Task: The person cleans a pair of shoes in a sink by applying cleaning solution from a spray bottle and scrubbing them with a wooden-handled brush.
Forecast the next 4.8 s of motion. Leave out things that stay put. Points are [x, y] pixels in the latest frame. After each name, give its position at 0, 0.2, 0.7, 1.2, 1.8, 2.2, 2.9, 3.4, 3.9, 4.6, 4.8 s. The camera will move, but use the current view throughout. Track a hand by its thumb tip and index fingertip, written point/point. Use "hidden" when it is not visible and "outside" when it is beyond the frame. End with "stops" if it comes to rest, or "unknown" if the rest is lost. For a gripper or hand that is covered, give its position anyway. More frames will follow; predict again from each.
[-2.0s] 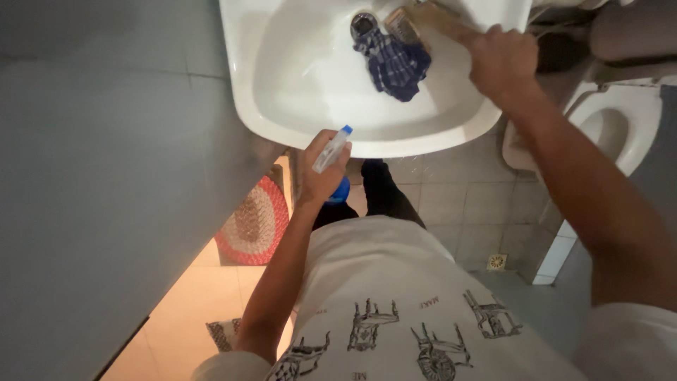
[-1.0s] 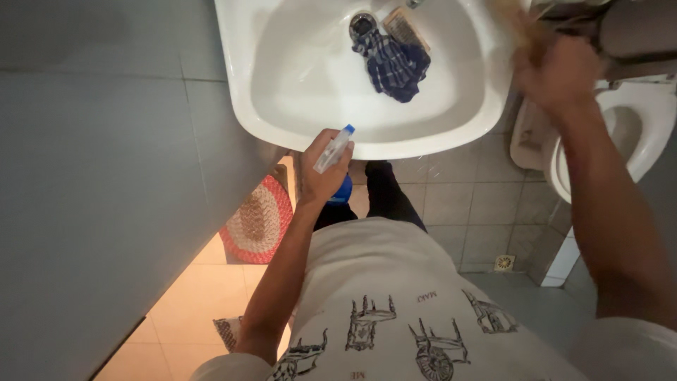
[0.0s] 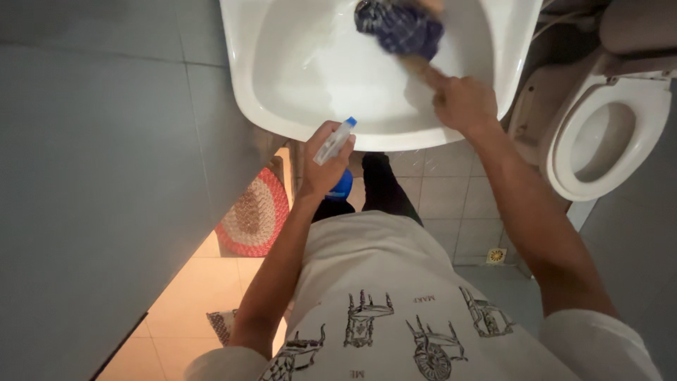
blue spray bottle: [337, 169] [338, 169] [335, 168] [336, 173] [335, 170] [346, 164] [368, 163] stops
long wooden-handled brush: [427, 74] [432, 82] [419, 115] [390, 117] [390, 101] [410, 54] [405, 33] [407, 29] [433, 6] [423, 12] [416, 22]
dark blue plaid cloth: [403, 29] outside stops
small wooden scrub brush: [428, 5] hidden hidden hidden hidden outside stops
left hand: [353, 136]/[351, 134] [352, 140]/[349, 138] [350, 136]/[343, 132] [351, 140]/[344, 138] [348, 138]/[342, 133] [356, 128]/[350, 119] [369, 129]/[365, 129] stops
right hand: [443, 104]/[432, 84] [443, 99]/[449, 100] [440, 136]/[432, 122] [406, 143]/[394, 127] [409, 116]/[399, 106] [443, 77]/[425, 63] [441, 58]/[408, 41] [431, 64]/[415, 30] [447, 48]/[442, 6] [433, 50]/[431, 8] [429, 59]/[423, 18]

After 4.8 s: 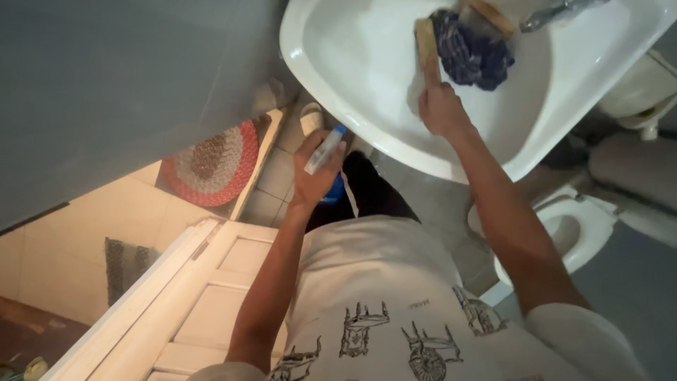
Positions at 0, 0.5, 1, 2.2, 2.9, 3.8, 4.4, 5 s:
blue spray bottle: [328, 176] [331, 175] [331, 176] [331, 176] [320, 159] [306, 152] [303, 146] [302, 149]
long wooden-handled brush: [429, 59] [477, 50] [451, 63] [446, 63] [426, 65] [411, 66] [407, 70] [429, 77]
dark blue plaid cloth: [474, 53] [500, 47] [418, 59] [371, 88] stops
small wooden scrub brush: [489, 18] [518, 13] [422, 17] [350, 67] stops
left hand: [342, 143]/[338, 141] [344, 141]/[339, 140] [347, 142]/[342, 142] [350, 145]/[344, 139] [347, 120]/[342, 112] [344, 117]/[340, 111] [342, 111]/[337, 105] [338, 115]/[335, 110]
right hand: [426, 98]/[436, 59] [464, 96]/[469, 70] [452, 88]/[462, 61] [442, 86]/[443, 59] [422, 92]/[436, 63] [404, 93]/[415, 70] [402, 104]/[403, 98] [417, 107]/[423, 103]

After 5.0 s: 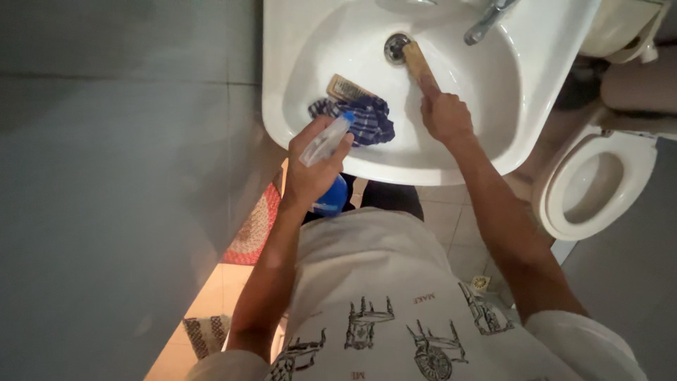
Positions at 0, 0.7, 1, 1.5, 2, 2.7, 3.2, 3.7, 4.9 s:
blue spray bottle: [328, 178] [331, 177] [331, 178] [317, 170] [326, 164] [361, 117] [361, 108] [324, 104] [320, 103]
long wooden-handled brush: [422, 73] [421, 73] [411, 73] [408, 85] [407, 85] [402, 75] [396, 76] [394, 75] [402, 74]
left hand: [351, 137]/[346, 134] [358, 136]/[352, 131] [357, 137]/[352, 130] [363, 123]/[349, 107] [372, 124]/[360, 120] [379, 68]/[375, 67] [386, 69]/[377, 62] [368, 72]/[361, 59] [360, 62]/[349, 44]
right hand: [421, 103]/[425, 98] [418, 104]/[427, 101] [418, 99]/[421, 88] [417, 110]/[419, 84] [412, 111]/[417, 87] [405, 108]/[406, 81] [400, 103]/[403, 81] [396, 99]/[397, 87] [400, 103]/[400, 92]

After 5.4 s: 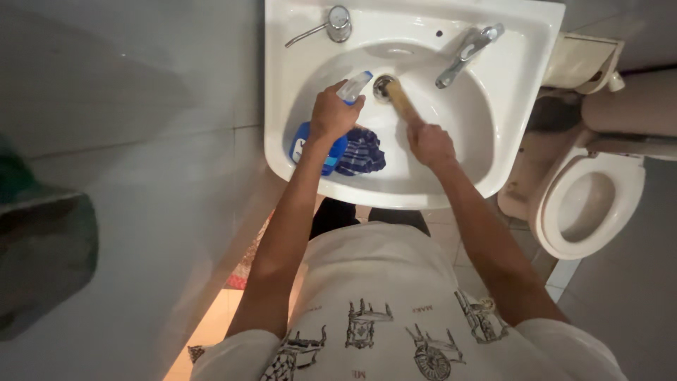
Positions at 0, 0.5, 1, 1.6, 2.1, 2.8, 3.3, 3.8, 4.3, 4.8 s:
long wooden-handled brush: [404, 107] [395, 106] [397, 100] [381, 110] [390, 114] [388, 103] [406, 99] [410, 89] [414, 103] [413, 102]
right hand: [405, 132]/[404, 112] [397, 130]/[400, 107] [390, 119]/[398, 90] [388, 130]/[387, 110] [393, 133]/[394, 111] [391, 125]/[395, 114] [414, 127]/[411, 102] [419, 116]/[419, 108] [417, 119]/[431, 125] [415, 128]/[423, 123]

